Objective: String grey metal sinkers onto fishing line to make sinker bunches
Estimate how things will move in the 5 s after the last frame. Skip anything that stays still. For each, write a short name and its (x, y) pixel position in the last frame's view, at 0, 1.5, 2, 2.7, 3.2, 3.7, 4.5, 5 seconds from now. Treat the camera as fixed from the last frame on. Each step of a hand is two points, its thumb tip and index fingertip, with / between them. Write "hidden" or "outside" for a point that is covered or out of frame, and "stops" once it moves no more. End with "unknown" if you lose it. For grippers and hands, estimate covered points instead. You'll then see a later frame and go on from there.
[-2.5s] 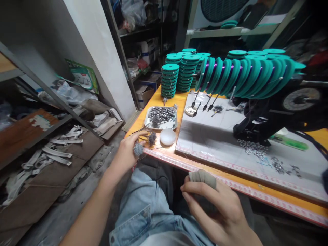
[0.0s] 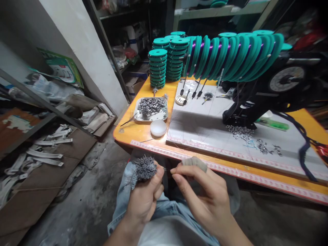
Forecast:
light grey bead bunch on wire loops: (133, 180) (135, 186) (134, 191) (133, 186) (135, 188) (135, 186) (135, 189) (133, 189)
dark grey bead bunch: (145, 168) (150, 178) (151, 179) (148, 174) (151, 177) (150, 176) (151, 181) (150, 179)
left hand: (166, 166)/(157, 171) (168, 171)/(164, 174) (156, 182)/(146, 167) (160, 175)/(151, 168) (167, 175)/(162, 176) (165, 175)/(162, 174) (168, 176)/(163, 176) (159, 180)/(153, 174)
right hand: (176, 175)/(173, 177) (172, 175)/(167, 163) (169, 179)/(161, 169) (177, 180)/(164, 174) (177, 175)/(170, 175) (176, 183)/(166, 169) (177, 180)/(176, 167) (167, 179)/(164, 180)

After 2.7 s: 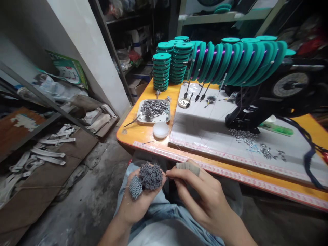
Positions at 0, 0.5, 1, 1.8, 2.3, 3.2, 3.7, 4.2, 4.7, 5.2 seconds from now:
light grey bead bunch on wire loops: (135, 187) (138, 189) (138, 187) (137, 189) (136, 190) (134, 138) (153, 160) (162, 164) (154, 164) (155, 167)
dark grey bead bunch: (151, 176) (154, 179) (153, 177) (153, 183) (152, 180) (147, 129) stops
left hand: (162, 177)/(153, 170) (170, 177)/(165, 178) (168, 177)/(165, 176) (171, 178)/(166, 178) (162, 182)/(156, 176) (140, 137)/(139, 130) (158, 162)/(163, 161) (168, 167)/(170, 163) (163, 166)/(162, 166) (163, 169)/(162, 175)
right hand: (180, 182)/(167, 175) (179, 178)/(173, 177) (179, 185)/(169, 170) (180, 182)/(179, 169) (170, 181)/(167, 182) (179, 168)/(173, 167) (170, 164)/(165, 164) (175, 169)/(172, 174) (173, 177)/(168, 180) (175, 175)/(171, 178)

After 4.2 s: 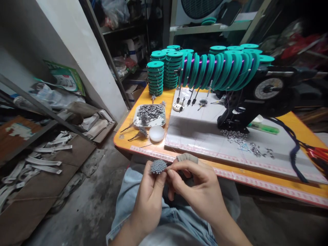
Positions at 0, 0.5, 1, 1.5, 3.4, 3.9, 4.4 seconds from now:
light grey bead bunch on wire loops: (158, 167) (149, 167) (151, 170) (156, 182) hidden hidden hidden
oval grey metal sinker: hidden hidden hidden hidden (186, 161) (212, 101) (202, 98)
left hand: (163, 169)/(165, 165) (158, 168)/(158, 169) (158, 171)/(158, 177) (158, 183)/(160, 188) unknown
right hand: (169, 171)/(166, 175) (168, 178)/(163, 182) (170, 176)/(166, 179) (171, 176)/(165, 175) (190, 165)/(181, 169) (214, 98)/(206, 94) (207, 115)/(205, 127)

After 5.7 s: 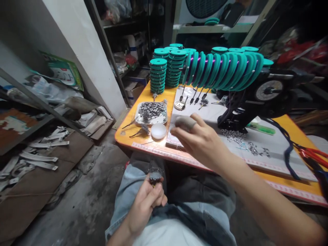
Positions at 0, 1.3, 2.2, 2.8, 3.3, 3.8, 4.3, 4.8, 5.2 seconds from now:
light grey bead bunch on wire loops: (155, 177) (148, 169) (147, 165) (170, 164) (173, 169) (170, 171) (169, 172) (152, 162) (155, 164)
thin fishing line: hidden hidden hidden (184, 172) hidden hidden hidden (176, 171) (174, 173)
left hand: (161, 181)/(164, 182) (156, 172)/(161, 176) (154, 169)/(159, 172) (177, 169)/(182, 175) (179, 168)/(183, 167) (174, 174)/(175, 178) (174, 173)/(177, 177) (164, 163)/(164, 189) (166, 166)/(163, 194)
right hand: (176, 134)/(171, 135) (163, 127)/(164, 133) (176, 138)/(178, 141) (190, 169)/(186, 169) (186, 167)/(183, 170) (180, 170)/(179, 171) (181, 170)/(179, 172) (185, 172)/(181, 171) (185, 175)/(181, 173)

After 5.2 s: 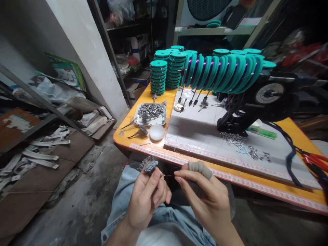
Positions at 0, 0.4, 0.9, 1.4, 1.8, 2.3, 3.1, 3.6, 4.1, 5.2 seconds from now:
light grey bead bunch on wire loops: (150, 165) (156, 168) (149, 168) (161, 176) (160, 176) (148, 173) (155, 176) (108, 168) (154, 100) (163, 107)
thin fishing line: (170, 176) (168, 178) (177, 176) (175, 176) (173, 176) (170, 177) (171, 180) (178, 183) (181, 174) (181, 172)
left hand: (161, 168)/(157, 196) (166, 171)/(166, 193) (154, 165)/(161, 171) (169, 176)/(170, 183) (168, 175)/(169, 181) (157, 171)/(158, 182) (165, 176)/(164, 177) (127, 163)/(134, 177) (151, 105)/(157, 107) (162, 115)/(159, 114)
right hand: (181, 178)/(176, 175) (175, 180)/(168, 177) (186, 177)/(186, 181) (171, 173)/(168, 176) (171, 172)/(167, 173) (176, 178)/(173, 176) (176, 181)/(171, 177) (182, 184)/(180, 189) (190, 174)/(186, 176) (191, 173)/(186, 172)

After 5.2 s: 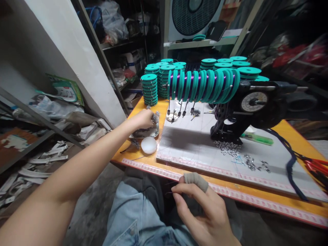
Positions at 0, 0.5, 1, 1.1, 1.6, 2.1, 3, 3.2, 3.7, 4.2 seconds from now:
light grey bead bunch on wire loops: (155, 119) (153, 122) (155, 123) (155, 122) (155, 122) (154, 123) (142, 126) (127, 173) (131, 197) (130, 199)
oval grey metal sinker: hidden hidden hidden hidden hidden hidden hidden (152, 158) (161, 189) (160, 187)
left hand: (155, 126)/(152, 126) (152, 130)/(151, 129) (153, 133)/(153, 129) (153, 133)/(153, 128) (152, 132)/(152, 128) (153, 132)/(151, 127) (148, 126)/(148, 125) (151, 160)/(149, 159) (159, 186)/(156, 185) (160, 190)/(154, 188)
right hand: (180, 192)/(173, 192) (179, 192)/(173, 193) (179, 195)/(173, 196) (180, 195)/(174, 196) (179, 197)/(173, 198) (177, 195)/(172, 198) (178, 192)/(172, 194) (173, 192)/(168, 194) (164, 197)/(166, 206) (163, 197)/(169, 207)

